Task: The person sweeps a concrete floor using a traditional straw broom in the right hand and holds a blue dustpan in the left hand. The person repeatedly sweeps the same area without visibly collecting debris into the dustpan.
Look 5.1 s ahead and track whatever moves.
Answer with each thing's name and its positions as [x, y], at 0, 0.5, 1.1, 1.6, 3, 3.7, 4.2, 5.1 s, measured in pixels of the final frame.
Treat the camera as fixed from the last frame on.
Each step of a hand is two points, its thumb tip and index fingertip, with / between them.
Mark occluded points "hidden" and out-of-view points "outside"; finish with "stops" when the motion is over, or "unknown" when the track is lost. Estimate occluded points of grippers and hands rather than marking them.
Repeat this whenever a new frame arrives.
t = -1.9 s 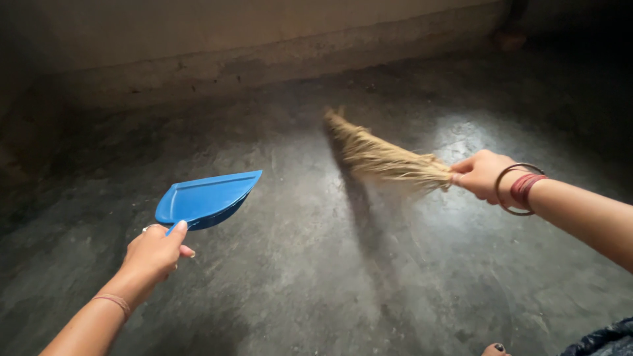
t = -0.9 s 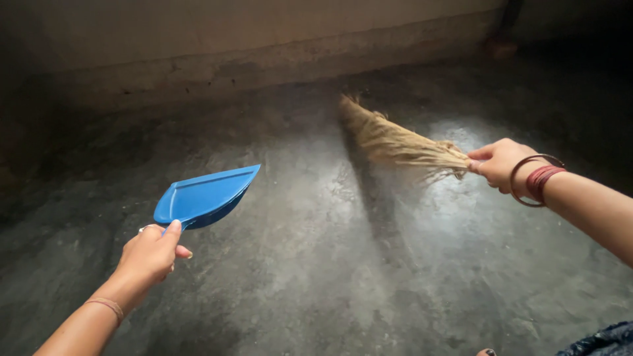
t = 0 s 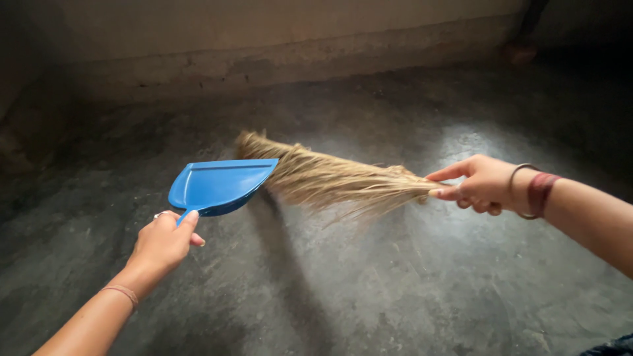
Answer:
blue plastic dustpan: [219, 187] [216, 190] [213, 187] [211, 186] [202, 191] [206, 192] stops
straw hand broom: [341, 180] [396, 166] [333, 196] [400, 152] [389, 156] [347, 187] [345, 164] [347, 187]
right hand: [430, 195]/[425, 185] [458, 185]/[453, 173] [417, 213]/[407, 196] [466, 185]/[463, 167] [466, 180]/[463, 170] [424, 203]/[416, 203] [439, 185]/[434, 178] [418, 216]/[410, 206]

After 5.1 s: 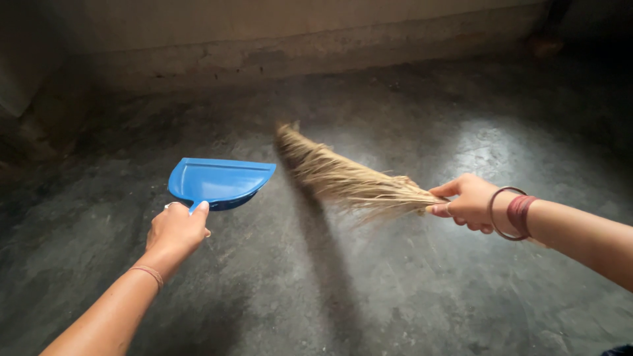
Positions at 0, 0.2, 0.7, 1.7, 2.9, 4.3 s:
straw hand broom: [356, 182] [340, 183] [411, 147] [328, 193] [335, 197] [342, 183]
right hand: [429, 212]/[420, 202] [425, 202]/[419, 194] [472, 175]/[471, 168] [424, 205]/[421, 193] [418, 209]/[413, 200] [432, 199]/[424, 192]

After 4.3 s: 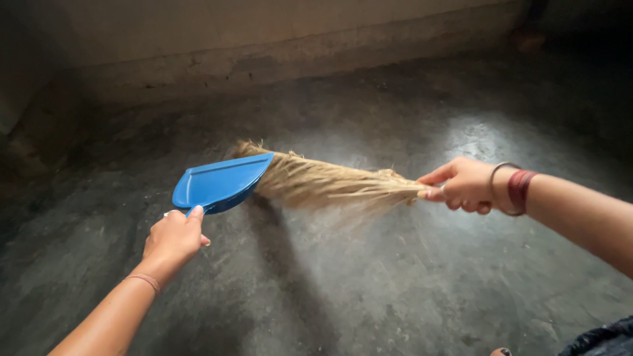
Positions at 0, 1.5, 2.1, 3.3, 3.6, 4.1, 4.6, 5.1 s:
straw hand broom: [334, 185] [345, 155] [367, 167] [380, 162] [343, 187] [362, 158] [355, 173] [337, 175]
right hand: [422, 196]/[415, 190] [434, 164]/[440, 170] [427, 193]/[451, 194] [441, 195]/[471, 198] [427, 209]/[439, 206] [445, 179]/[470, 180] [419, 195]/[456, 197] [422, 180]/[451, 182]

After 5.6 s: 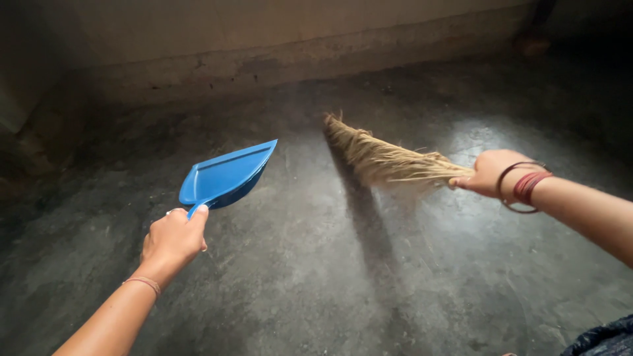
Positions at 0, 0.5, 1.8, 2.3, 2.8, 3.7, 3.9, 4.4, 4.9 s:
blue plastic dustpan: [224, 177] [228, 174] [238, 168] [238, 179] [240, 183] [238, 179] [234, 179] [243, 182] [244, 179]
straw hand broom: [394, 161] [344, 192] [344, 189] [355, 162] [385, 161] [386, 151] [387, 158] [335, 208] [349, 162]
left hand: [201, 207]/[198, 236] [208, 205]/[204, 237] [215, 200]/[212, 235] [219, 206]/[206, 219] [220, 207]/[204, 220] [217, 202]/[209, 230] [214, 203]/[203, 226] [221, 204]/[210, 228] [221, 201]/[209, 228]
right hand: [450, 184]/[486, 191] [421, 203]/[440, 210] [412, 207]/[432, 210] [436, 176]/[456, 181] [450, 181]/[475, 184] [457, 164]/[477, 170] [457, 169]/[477, 176] [416, 204]/[432, 211] [435, 174]/[452, 185]

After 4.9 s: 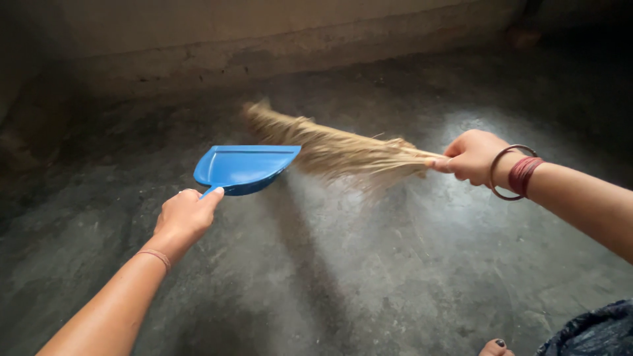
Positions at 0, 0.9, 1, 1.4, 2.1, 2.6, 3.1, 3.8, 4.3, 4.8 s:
blue plastic dustpan: [241, 169] [231, 168] [230, 168] [228, 168] [228, 171] [227, 172] [228, 171] [233, 165] [221, 171] [222, 171]
straw hand broom: [346, 152] [335, 181] [332, 183] [373, 140] [347, 172] [380, 143] [376, 160] [354, 154] [394, 150] [325, 187]
left hand: [218, 190]/[206, 217] [211, 192]/[206, 220] [210, 193]/[204, 222] [208, 194]/[205, 225] [206, 192]/[200, 221] [203, 192]/[196, 222] [204, 192]/[196, 219] [199, 191]/[205, 218] [190, 196]/[192, 223] [195, 194]/[196, 224]
right hand: [431, 164]/[448, 175] [413, 185]/[427, 200] [419, 183]/[429, 197] [440, 161]/[447, 173] [419, 183]/[432, 198] [453, 159]/[457, 171] [436, 176]/[444, 190] [440, 155]/[444, 174] [443, 176]/[472, 186] [397, 192]/[402, 200]

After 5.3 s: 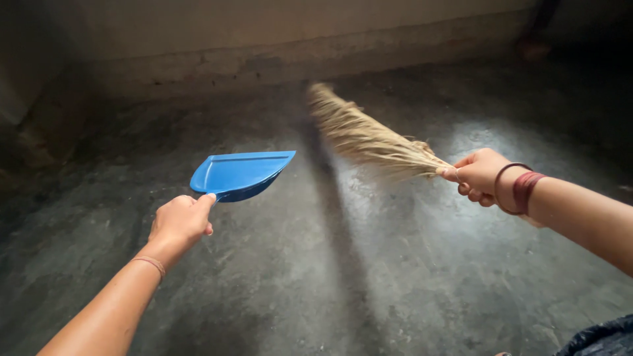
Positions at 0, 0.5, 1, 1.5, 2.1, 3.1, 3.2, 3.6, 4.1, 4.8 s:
straw hand broom: [381, 145] [391, 177] [351, 183] [399, 149] [349, 195] [393, 170] [376, 175] [348, 178] [415, 146] [353, 188]
left hand: [210, 197]/[207, 228] [220, 204]/[207, 225] [221, 208]/[206, 222] [222, 207]/[207, 221] [221, 207]/[207, 222] [216, 203]/[201, 219] [217, 206]/[201, 222] [218, 206]/[204, 225] [213, 205]/[199, 221] [219, 211]/[203, 223]
right hand: [440, 173]/[443, 183] [424, 220]/[436, 219] [420, 211]/[419, 211] [444, 186]/[450, 191] [413, 227]/[412, 224] [443, 202]/[445, 206] [435, 207]/[435, 210] [425, 203]/[424, 209] [453, 177]/[459, 183] [417, 212]/[417, 219]

